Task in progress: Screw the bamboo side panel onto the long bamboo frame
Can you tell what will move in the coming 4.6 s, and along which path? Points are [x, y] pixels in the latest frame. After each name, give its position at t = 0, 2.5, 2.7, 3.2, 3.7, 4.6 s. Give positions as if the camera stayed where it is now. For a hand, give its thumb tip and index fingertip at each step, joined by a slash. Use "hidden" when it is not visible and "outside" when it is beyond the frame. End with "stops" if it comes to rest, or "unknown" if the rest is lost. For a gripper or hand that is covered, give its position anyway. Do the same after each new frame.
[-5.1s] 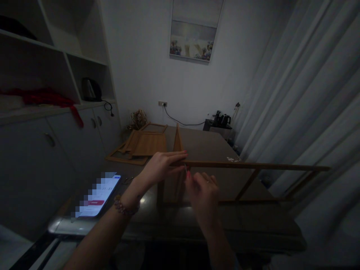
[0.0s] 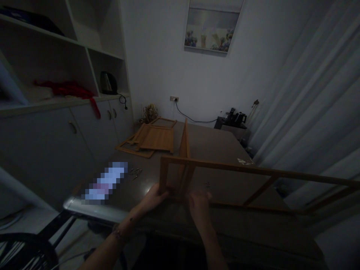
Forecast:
left hand: [169, 193]/[175, 190] [172, 190]/[173, 180] [172, 190]/[173, 182] [173, 190]/[173, 186] [171, 190]/[172, 189] [160, 208]/[160, 207]
right hand: [193, 196]/[185, 195] [207, 184]/[209, 178] [206, 184]/[209, 178] unknown

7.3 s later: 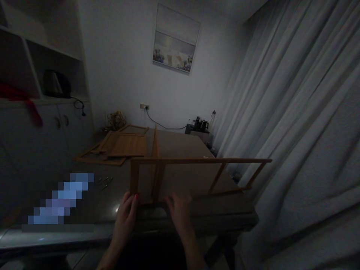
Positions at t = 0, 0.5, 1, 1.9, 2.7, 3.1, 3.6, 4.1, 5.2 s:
left hand: [137, 199]/[140, 196] [131, 213]/[137, 214] [146, 234]/[148, 230] [139, 209]/[121, 191] [139, 206]/[146, 197] [139, 207]/[146, 198] [140, 207]/[146, 198] [130, 198]/[117, 169] [138, 205]/[125, 192]
right hand: [166, 196]/[168, 199] [168, 204]/[169, 202] [165, 221]/[159, 222] [155, 220]/[151, 223] [150, 219]/[147, 221] [149, 215]/[150, 220] [149, 216]/[161, 203] [150, 214]/[157, 208] [149, 212]/[157, 206]

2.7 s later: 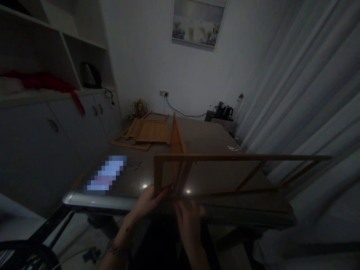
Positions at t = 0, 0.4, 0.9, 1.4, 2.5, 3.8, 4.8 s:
left hand: [167, 189]/[172, 182] [167, 190]/[172, 182] [167, 190]/[172, 182] [161, 183]/[148, 155] [166, 189]/[154, 175] [171, 189]/[172, 185] [171, 197]/[172, 182]
right hand: [177, 202]/[174, 203] [176, 199]/[176, 202] [176, 200]/[187, 189] [177, 198]/[182, 193] [176, 196]/[182, 191] [176, 195]/[183, 191] [176, 197]/[178, 197]

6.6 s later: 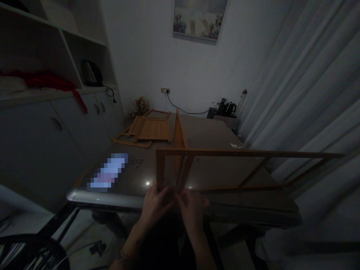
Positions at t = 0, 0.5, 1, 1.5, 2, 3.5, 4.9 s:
right hand: [178, 192]/[179, 195] [179, 191]/[180, 194] [179, 192]/[180, 195] [187, 198]/[184, 195] [182, 212]/[176, 209] [180, 207]/[175, 205] [179, 207]/[175, 203]

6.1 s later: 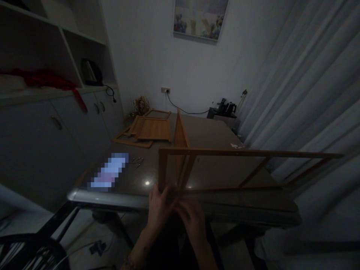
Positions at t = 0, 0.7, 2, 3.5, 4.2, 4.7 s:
left hand: [175, 196]/[173, 188] [175, 196]/[173, 188] [172, 220]/[174, 214] [174, 211]/[174, 213] [172, 187]/[172, 189] [174, 180]/[167, 193]
right hand: [178, 209]/[177, 204] [184, 202]/[183, 210] [182, 204]/[175, 216] [182, 214]/[176, 207] [177, 212]/[171, 205] [184, 210]/[181, 213]

